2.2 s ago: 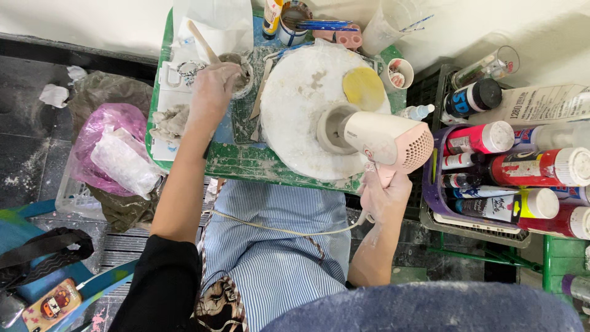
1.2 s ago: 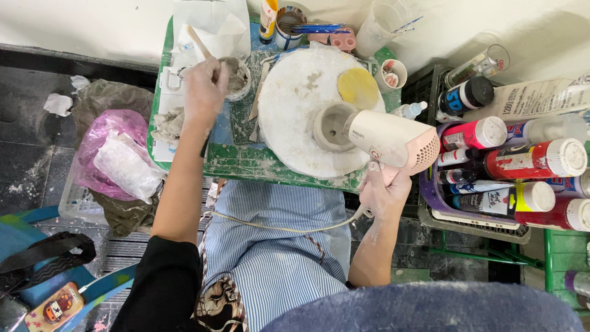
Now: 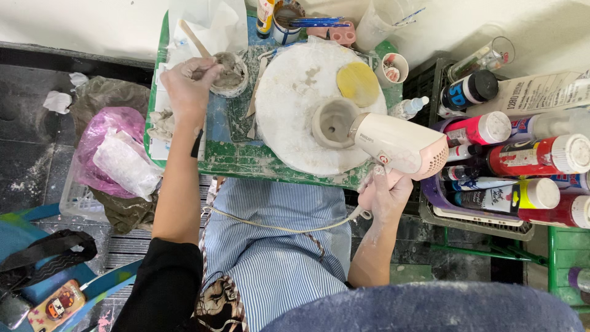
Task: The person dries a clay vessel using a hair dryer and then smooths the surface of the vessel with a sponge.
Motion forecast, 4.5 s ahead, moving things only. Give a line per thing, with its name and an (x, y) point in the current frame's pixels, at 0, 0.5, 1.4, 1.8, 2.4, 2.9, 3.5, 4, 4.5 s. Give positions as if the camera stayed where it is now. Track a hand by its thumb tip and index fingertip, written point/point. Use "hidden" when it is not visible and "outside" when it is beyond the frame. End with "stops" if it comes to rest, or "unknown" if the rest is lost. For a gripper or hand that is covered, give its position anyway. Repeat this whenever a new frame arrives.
pink and white hair dryer: (399, 148) (398, 151) (402, 168) (402, 170) (397, 168) (363, 114) (360, 110) (379, 103) (387, 107)
left hand: (219, 64)/(215, 61) (223, 63)/(219, 64) (345, 156)/(324, 85) (333, 158)/(320, 79) (332, 159)/(323, 89) (335, 164)/(319, 87) (334, 161)/(313, 84) stops
right hand: (379, 168)/(378, 163) (377, 170)/(375, 166) (381, 184)/(378, 184) (384, 186)/(381, 183) (378, 184)/(377, 179) (357, 151)/(364, 141) (359, 149)/(365, 137) (368, 146)/(374, 132) (377, 146)/(383, 140)

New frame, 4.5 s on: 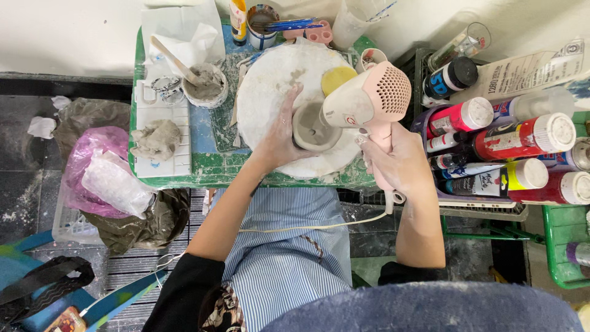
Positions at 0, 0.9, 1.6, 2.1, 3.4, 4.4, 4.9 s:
pink and white hair dryer: (369, 101) (374, 114) (351, 117) (416, 137) (398, 158) (353, 137) (256, 111)
left hand: (320, 157)/(293, 88) (321, 158)/(291, 84) (322, 162)/(304, 92) (323, 185)/(325, 163) (342, 203)/(343, 172) (321, 196)/(301, 142) (261, 171)/(224, 135)
right hand: (363, 141)/(368, 134) (362, 152)/(367, 145) (360, 155)/(359, 144) (396, 161)/(381, 148) (361, 164)/(352, 142) (342, 178)/(317, 130) (282, 165)/(274, 147)

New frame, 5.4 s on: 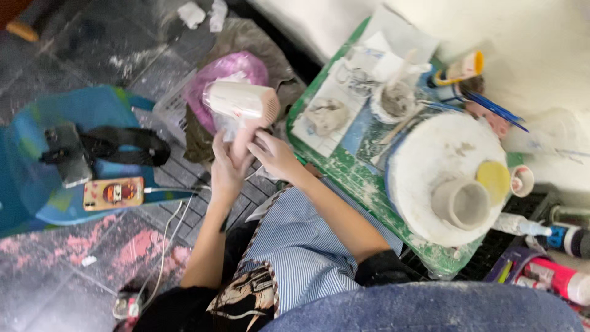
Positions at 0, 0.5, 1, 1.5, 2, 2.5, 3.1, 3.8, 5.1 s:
pink and white hair dryer: (243, 105) (281, 100) (272, 98) (103, 203) stops
gray clay vessel: (462, 203) (462, 203) (462, 203) (462, 203) (288, 118) (302, 125) (310, 130) (317, 123) (309, 122)
left hand: (253, 156)/(220, 130) (291, 126)/(273, 99) (283, 112)/(275, 94) (322, 140)/(311, 95) (305, 145)/(274, 91) (312, 161)/(293, 92) (315, 167)/(297, 93) (324, 157)/(307, 87) (206, 83)/(215, 85)
right hand: (251, 148)/(253, 133) (294, 121)/(295, 109) (286, 116)/(291, 98) (339, 162)/(339, 137) (315, 109)/(306, 94) (329, 110)/(317, 96) (357, 124)/(358, 109) (360, 118)/(351, 123) (234, 50)/(220, 49)

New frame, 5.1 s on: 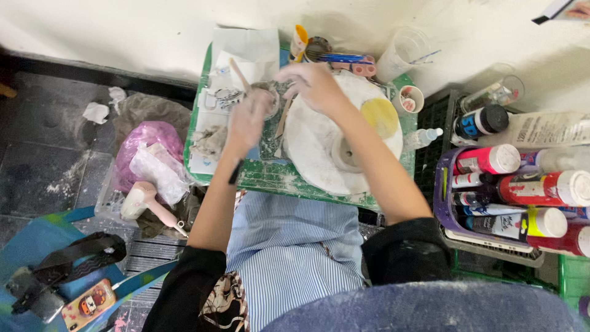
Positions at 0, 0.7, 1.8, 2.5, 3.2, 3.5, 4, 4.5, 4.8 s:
gray clay vessel: (347, 153) (344, 159) (347, 166) (352, 158) (353, 154) (350, 161) (353, 155) (360, 154) (358, 152)
left hand: (263, 103)/(270, 106) (341, 183)/(341, 130) (341, 191)/(340, 141) (359, 186)/(340, 131) (341, 116)/(367, 115) (335, 126)/(349, 131) (331, 124)/(357, 120) (341, 126)/(363, 117) (339, 133)/(357, 113)
right hand: (295, 80)/(283, 77) (326, 181)/(343, 149) (336, 145)/(311, 137) (369, 146)/(365, 106) (365, 158)/(373, 110) (353, 131)/(332, 102) (366, 149)/(356, 97) (380, 157)/(400, 125) (368, 166)/(383, 117)

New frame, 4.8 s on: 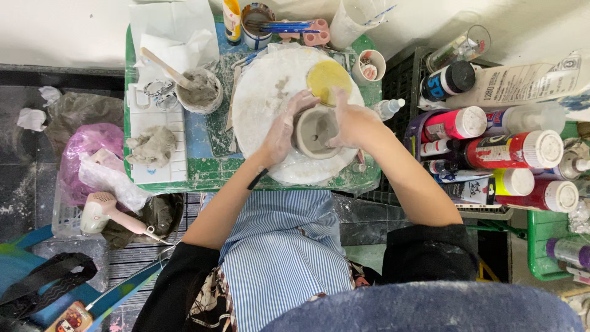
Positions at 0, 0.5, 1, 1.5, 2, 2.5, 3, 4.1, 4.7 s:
gray clay vessel: (319, 132) (320, 130) (321, 133) (322, 132) (321, 133) (323, 138) (320, 152) (297, 127) (291, 126)
left hand: (287, 121)/(307, 91) (325, 165)/(316, 96) (323, 169)/(316, 98) (325, 172)/(312, 103) (327, 165)/(303, 96) (324, 161)/(307, 105) (320, 170)/(312, 120) (258, 132)/(302, 116) (247, 120)/(296, 111)
right hand: (333, 145)/(340, 87) (358, 101)/(358, 78) (356, 123)/(345, 104) (363, 130)/(348, 106) (372, 126)/(350, 101) (378, 134)/(357, 107) (365, 172)/(351, 127) (330, 159)/(348, 122) (300, 162)/(339, 113)

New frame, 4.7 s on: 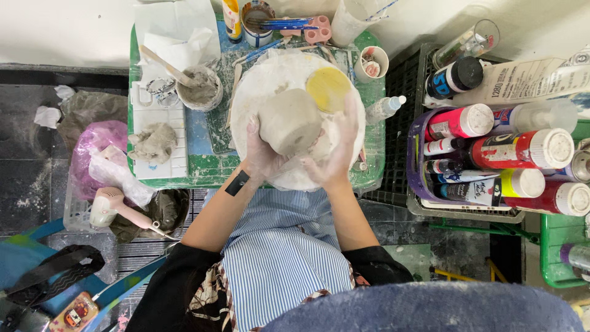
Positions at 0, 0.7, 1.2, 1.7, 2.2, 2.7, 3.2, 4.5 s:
left hand: (246, 115)/(297, 108) (255, 113)/(305, 109) (266, 117)/(304, 114) (254, 124)/(294, 112) (249, 118)/(290, 111) (253, 114)/(293, 111) (250, 111)/(292, 105) (281, 143)/(282, 87)
right hand: (296, 157)/(337, 109) (292, 163)/(355, 92) (307, 143)/(362, 88) (323, 125)/(358, 91) (299, 152)/(345, 83) (294, 152)/(337, 76) (299, 152)/(337, 71) (291, 161)/(334, 121)

